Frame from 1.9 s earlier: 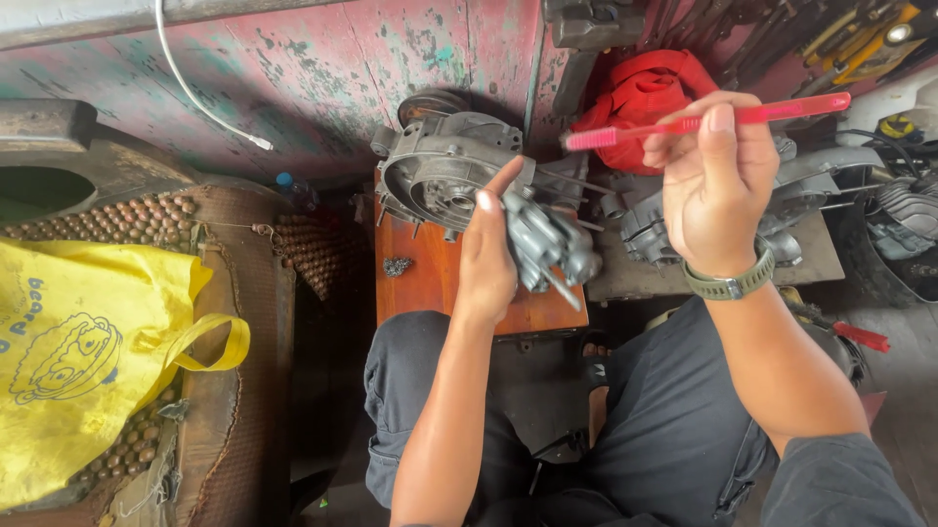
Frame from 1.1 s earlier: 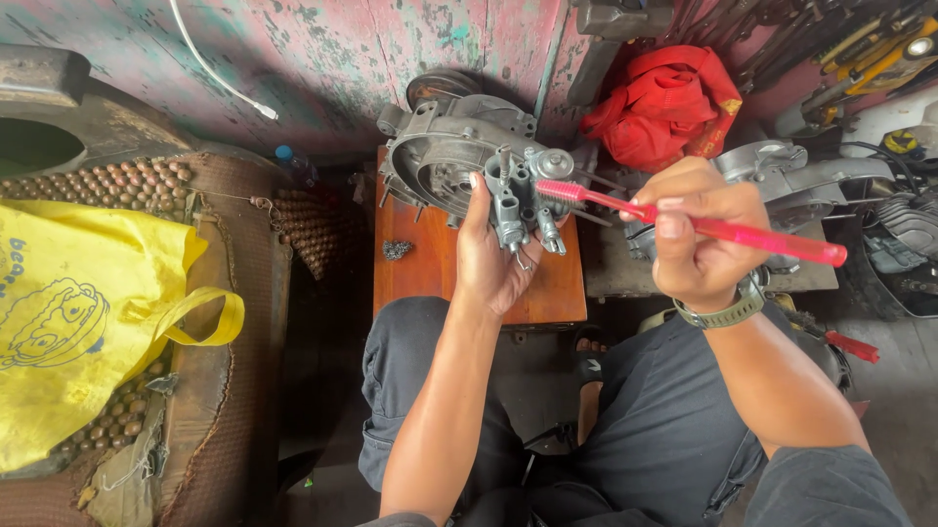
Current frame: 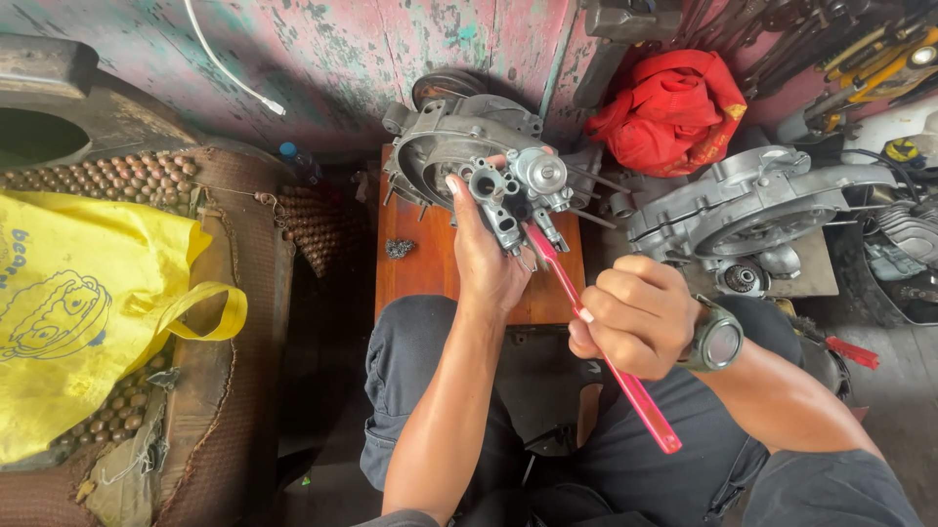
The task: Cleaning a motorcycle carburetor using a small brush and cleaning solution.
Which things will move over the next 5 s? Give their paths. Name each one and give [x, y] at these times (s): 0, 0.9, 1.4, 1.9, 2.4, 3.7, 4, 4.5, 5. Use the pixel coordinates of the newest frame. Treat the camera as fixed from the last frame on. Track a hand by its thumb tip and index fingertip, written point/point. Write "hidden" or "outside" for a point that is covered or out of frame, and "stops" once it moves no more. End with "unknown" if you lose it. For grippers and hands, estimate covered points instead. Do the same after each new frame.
red toothbrush: [598, 331] [656, 233] [655, 245] [702, 230] [712, 234] [678, 211] [716, 170] [750, 153] [674, 154]
left hand: [447, 174]/[506, 151] [462, 181]/[520, 170] [453, 179]/[507, 167] [456, 182]/[515, 167] [460, 179]/[514, 159] [458, 175]/[529, 159] [466, 180]/[526, 163] [470, 183]/[524, 166] [464, 183]/[514, 170]
right hand: [575, 325]/[595, 324] [635, 234]/[635, 223] [633, 247]/[635, 237] [693, 223]/[701, 212] [701, 227]/[699, 218] [662, 205]/[656, 208] [723, 156]/[707, 161] [768, 133]/[731, 147] [659, 211]/[653, 131]

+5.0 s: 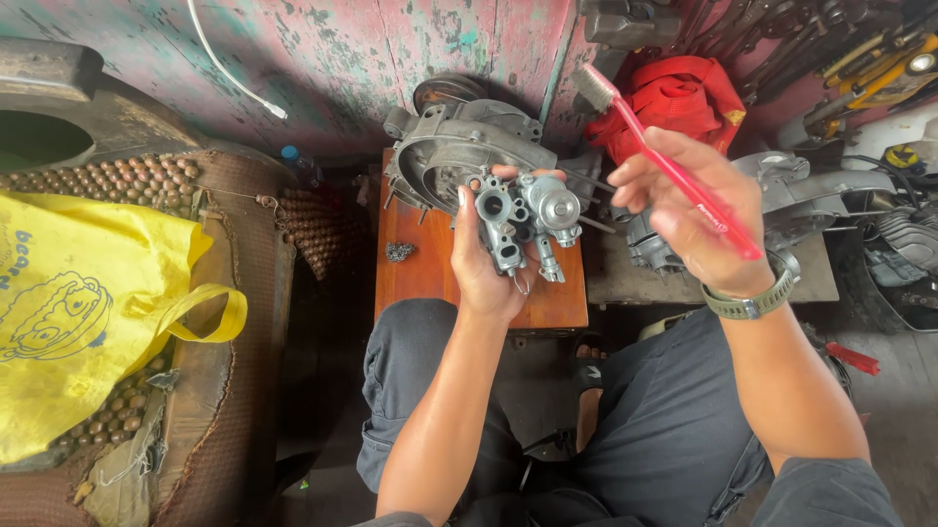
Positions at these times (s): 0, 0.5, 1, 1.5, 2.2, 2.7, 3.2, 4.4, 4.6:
silver metal carburetor: [523, 217] [509, 215] [516, 229] [515, 231] [515, 235] [518, 237] [517, 237] [543, 244] [552, 248]
red toothbrush: [670, 162] [654, 158] [626, 231] [601, 211] [613, 228] [607, 240] [613, 232] [620, 219] [613, 233]
left hand: [462, 189]/[512, 177] [448, 193]/[527, 163] [460, 193]/[530, 162] [469, 195]/[542, 159] [469, 201]/[552, 161] [470, 206]/[543, 153] [469, 210]/[544, 156] [508, 237]/[541, 152] [515, 245]/[546, 156]
right hand: [655, 219]/[649, 139] [636, 194]/[638, 182] [605, 219]/[594, 211] [611, 210]/[603, 199] [605, 228]/[601, 228] [600, 243]/[594, 248] [608, 231]/[605, 234] [627, 203]/[612, 203] [616, 217]/[603, 217]

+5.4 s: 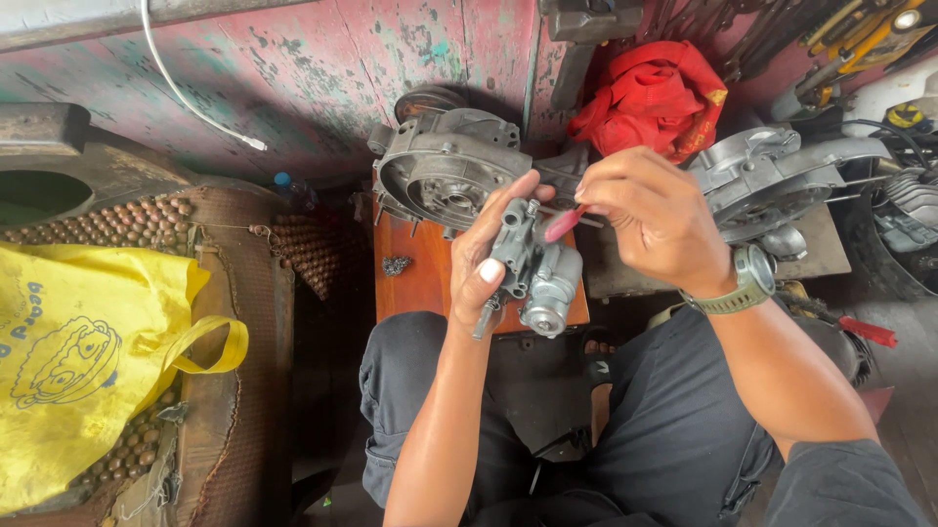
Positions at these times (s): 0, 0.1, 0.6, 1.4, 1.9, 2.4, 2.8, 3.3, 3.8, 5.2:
silver metal carburetor: [533, 268] [536, 271] [544, 274] [542, 278] [539, 280] [535, 284] [540, 288] [541, 291] [538, 289] [557, 289]
red toothbrush: [577, 214] [568, 234] [578, 225] [597, 210] [579, 219] [584, 227] [574, 234] [583, 221] [573, 238] [597, 233]
left hand: [493, 271]/[533, 175] [503, 272]/[537, 177] [509, 278]/[547, 180] [511, 292]/[552, 187] [498, 291]/[543, 186] [499, 309]/[537, 192] [511, 316]/[546, 199] [512, 319]/[551, 205] [514, 316]/[548, 203] [531, 308]/[567, 209]
right hand: [588, 192]/[574, 201] [582, 208]/[569, 219] [593, 199]/[583, 213] [604, 190]/[589, 196] [590, 199]/[579, 205] [589, 206]/[575, 212] [577, 227]/[564, 238] [587, 213]/[572, 221] [576, 231]/[564, 241] [603, 224]/[588, 225]

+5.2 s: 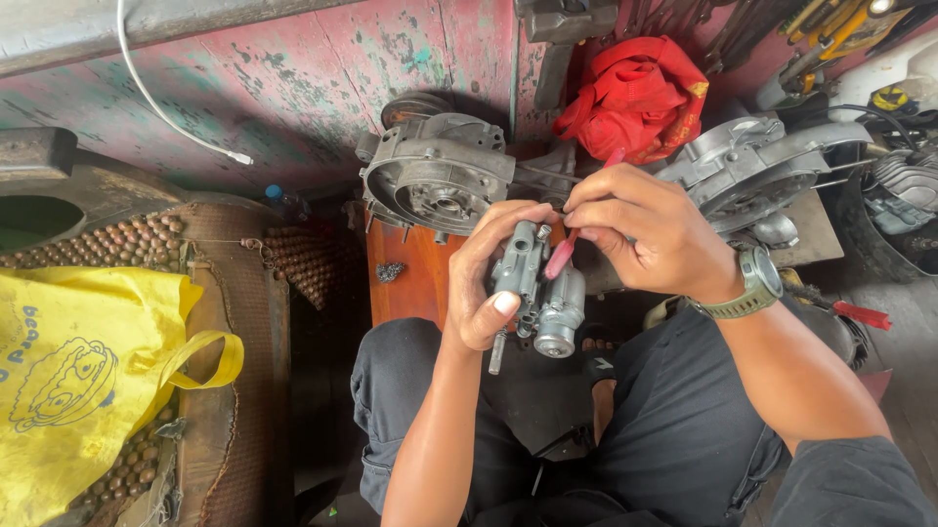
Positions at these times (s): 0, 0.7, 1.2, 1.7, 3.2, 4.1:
left hand: [512, 309]/[546, 209] [512, 304]/[545, 207] [514, 294]/[543, 201] [511, 294]/[540, 201] [513, 287]/[537, 199] [503, 282]/[527, 196]
right hand: [581, 222]/[567, 224] [583, 229]/[569, 231] [575, 241]/[559, 244] [578, 225]/[562, 232] [576, 229]/[556, 238] [572, 229]/[556, 238]

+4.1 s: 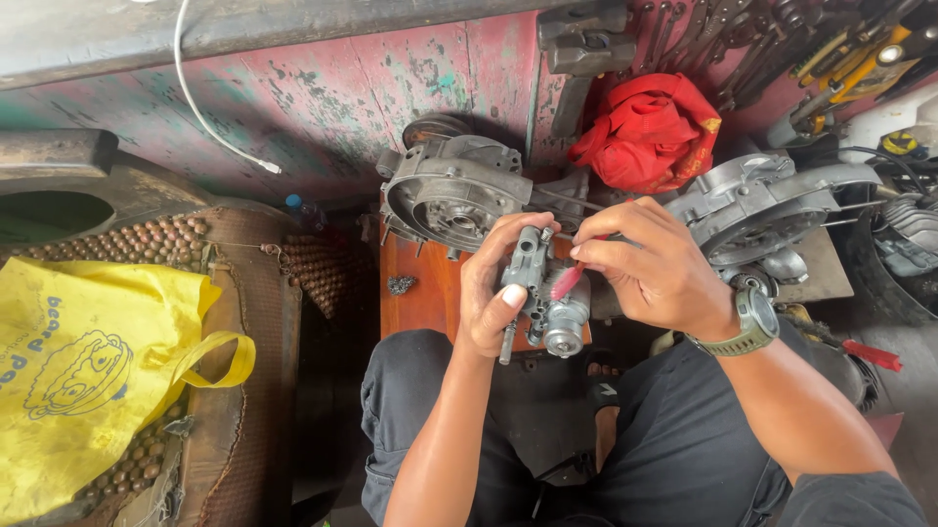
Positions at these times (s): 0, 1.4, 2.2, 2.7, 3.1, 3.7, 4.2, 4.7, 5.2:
silver metal carburetor: [544, 291] [523, 277] [522, 277] [522, 277] [518, 273] stops
left hand: [520, 296]/[546, 216] [489, 275]/[523, 204] [486, 269]/[523, 202] [489, 271]/[526, 201] [480, 264]/[518, 199] stops

